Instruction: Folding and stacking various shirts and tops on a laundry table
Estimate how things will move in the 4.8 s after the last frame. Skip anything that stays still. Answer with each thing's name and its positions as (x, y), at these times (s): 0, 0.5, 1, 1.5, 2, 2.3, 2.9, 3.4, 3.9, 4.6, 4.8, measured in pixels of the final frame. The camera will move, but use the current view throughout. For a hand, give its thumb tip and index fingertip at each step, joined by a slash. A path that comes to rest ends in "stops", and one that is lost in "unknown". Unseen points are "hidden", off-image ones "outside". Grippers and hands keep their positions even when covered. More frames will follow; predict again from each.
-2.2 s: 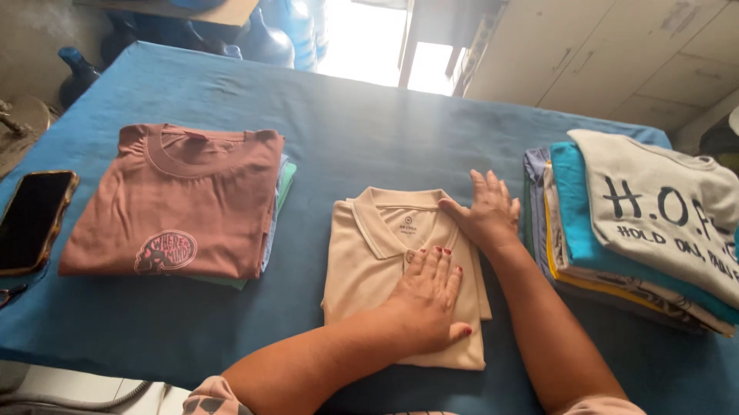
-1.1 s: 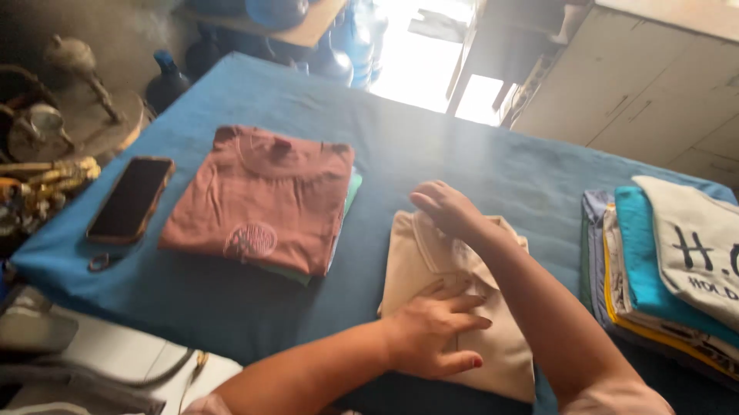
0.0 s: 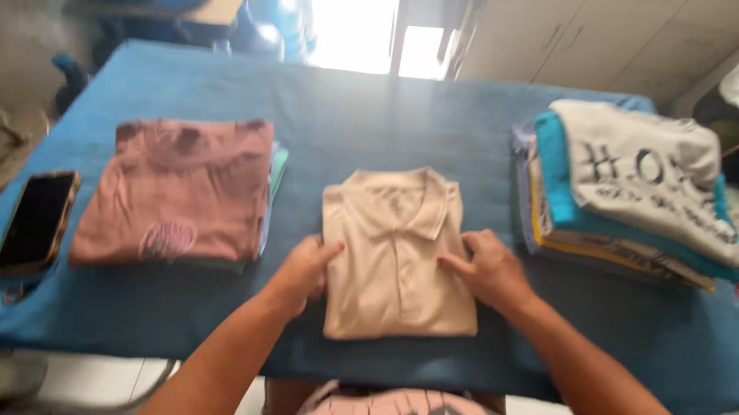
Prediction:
beige polo shirt: (396, 256) (648, 114) (656, 174) (576, 167) stops
dusty pink T-shirt with round logo: (182, 193) (182, 193) (182, 193) (182, 193) (154, 176) (246, 84) (380, 192) (382, 244) stops
left hand: (347, 245)/(333, 240) (551, 120)/(546, 105) (563, 181)/(542, 166) (387, 209)/(392, 205) (387, 221)/(393, 214) (387, 235)/(395, 224) (328, 347)/(360, 303) (392, 309)/(391, 256) (449, 311)/(456, 265) (401, 311)/(392, 256) (397, 327)/(393, 260)
right hand: (444, 258)/(460, 244) (714, 124)/outside (674, 178)/(665, 154) (364, 219)/(353, 193) (110, 215)/(87, 198) (245, 77)/(246, 76) (382, 250)/(388, 203) (427, 281)/(445, 229) (426, 185)/(449, 160) (316, 229)/(313, 186) (294, 202)/(301, 176)

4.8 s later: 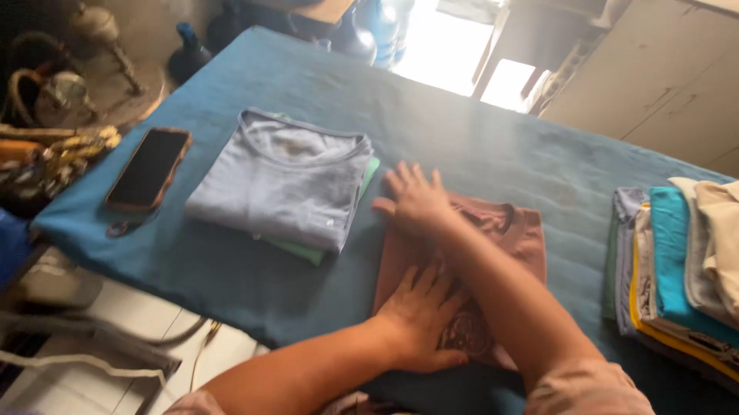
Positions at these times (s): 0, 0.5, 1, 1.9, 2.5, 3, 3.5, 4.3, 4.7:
left hand: (465, 369)/(472, 296) (386, 287)/(385, 240) (414, 207)/(392, 174) (419, 194)/(399, 156) (427, 197)/(419, 151) (423, 188)/(413, 165) (417, 178)/(411, 161) (406, 197)/(398, 171) (411, 183)/(397, 166)
right hand: (377, 209)/(387, 186) (399, 183)/(408, 177) (523, 222)/(535, 216) (533, 224)/(539, 215) (538, 211)/(553, 196) (477, 234)/(497, 199) (430, 264)/(443, 220) stops

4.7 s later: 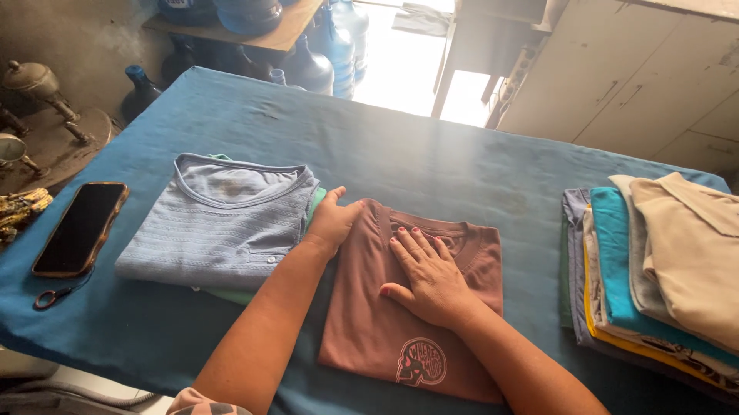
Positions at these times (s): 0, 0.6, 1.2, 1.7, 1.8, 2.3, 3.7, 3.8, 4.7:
dusty pink T-shirt with round logo: (413, 300) (412, 300) (401, 304) (404, 311) (400, 308) (407, 305) (422, 297) stops
left hand: (363, 206)/(349, 188) (354, 212)/(341, 179) (354, 216)/(341, 182) (361, 231)/(344, 195) (362, 238)/(340, 200) (339, 359)/(332, 294) (402, 310)/(382, 258) (389, 305)/(364, 255) (384, 281)/(377, 265)
right hand: (380, 290)/(393, 242) (382, 291)/(391, 244) (341, 210)/(335, 187) (349, 223)/(345, 202) (349, 226)/(344, 205) (356, 209)/(346, 199) (447, 318)/(476, 270) (462, 308)/(493, 265) (472, 302)/(492, 257)

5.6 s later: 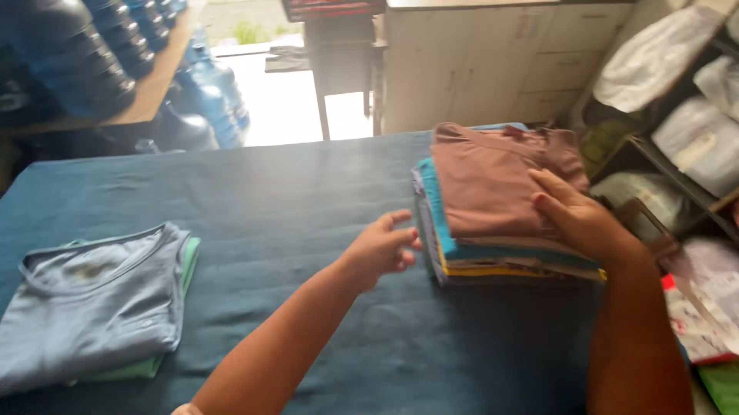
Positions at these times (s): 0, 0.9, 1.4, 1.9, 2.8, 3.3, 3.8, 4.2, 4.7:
dusty pink T-shirt with round logo: (506, 184) (491, 189) (479, 192) stops
light blue ribbed top: (92, 302) (65, 306) (252, 196) (291, 317) (291, 317) (291, 317) (317, 310) (296, 287) (301, 289)
left hand: (415, 231)/(412, 216) (297, 264)/(309, 261) (305, 344)/(329, 316) (280, 327)/(295, 309) outside/(377, 345) (352, 402)/(365, 328) (271, 292)/(253, 272) (259, 299)/(234, 256) (282, 356)/(256, 302)
right hand: (537, 198)/(533, 176) (110, 333)/(84, 322) (282, 156)/(275, 146) (323, 358)/(314, 313) (257, 296)/(248, 269) (306, 288)/(295, 261) (376, 251)/(393, 234) (344, 240)/(358, 201) (356, 336)/(356, 283)

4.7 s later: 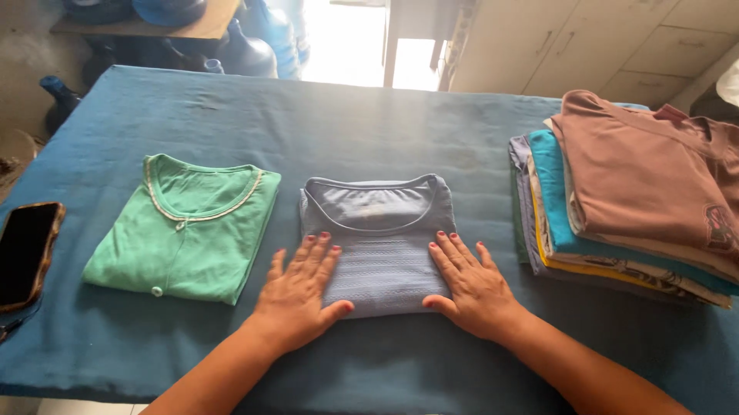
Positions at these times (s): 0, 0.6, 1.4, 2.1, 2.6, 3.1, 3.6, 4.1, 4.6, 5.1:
light blue ribbed top: (379, 246) (379, 246) (378, 244) (439, 232) (670, 171) (604, 157) stops
mint green buttoned top: (188, 231) (188, 231) (188, 231) (188, 231) (188, 231) (188, 231) (222, 241) (362, 268) stops
left hand: (350, 304)/(332, 247) (348, 287)/(338, 244) (330, 257)/(318, 263) (384, 227)/(365, 175) (603, 170)/(563, 137) (289, 256)/(268, 224) (277, 269)/(288, 251) (422, 362)/(434, 309) (457, 344)/(455, 282) (364, 310)/(357, 264)
right hand: (425, 300)/(432, 247) (423, 269)/(412, 232) (431, 256)/(453, 245) (497, 228)/(514, 180) outside (470, 288)/(461, 252) (296, 217)/(307, 210) (434, 272)/(440, 230) (419, 203)/(427, 181) (309, 208)/(317, 191)

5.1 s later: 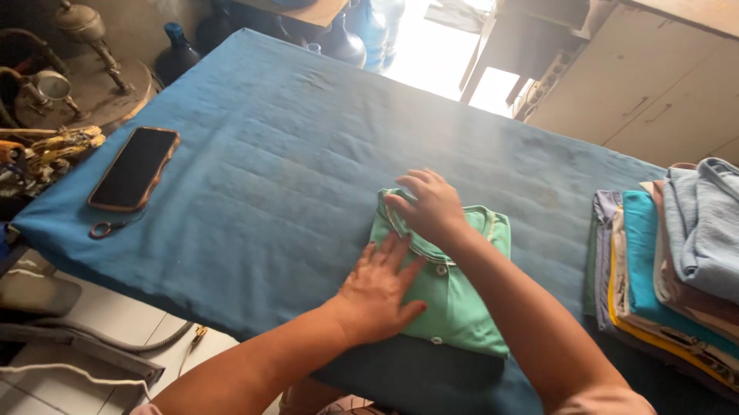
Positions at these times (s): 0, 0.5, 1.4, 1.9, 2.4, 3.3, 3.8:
mint green buttoned top: (441, 274) (434, 269) (443, 267) (443, 267) (443, 267) (452, 253) (466, 253)
left hand: (427, 309)/(429, 264) (416, 271)/(407, 239) (421, 194)/(417, 174) (490, 241)/(497, 217) (396, 226)/(371, 199) (446, 200)/(440, 167) (435, 163)/(442, 160)
right hand: (392, 199)/(401, 186) (385, 186)/(392, 191) (368, 335)/(371, 266) (365, 357)/(368, 288) (482, 227)/(497, 198) (496, 247)/(509, 228) (428, 276)/(429, 248)

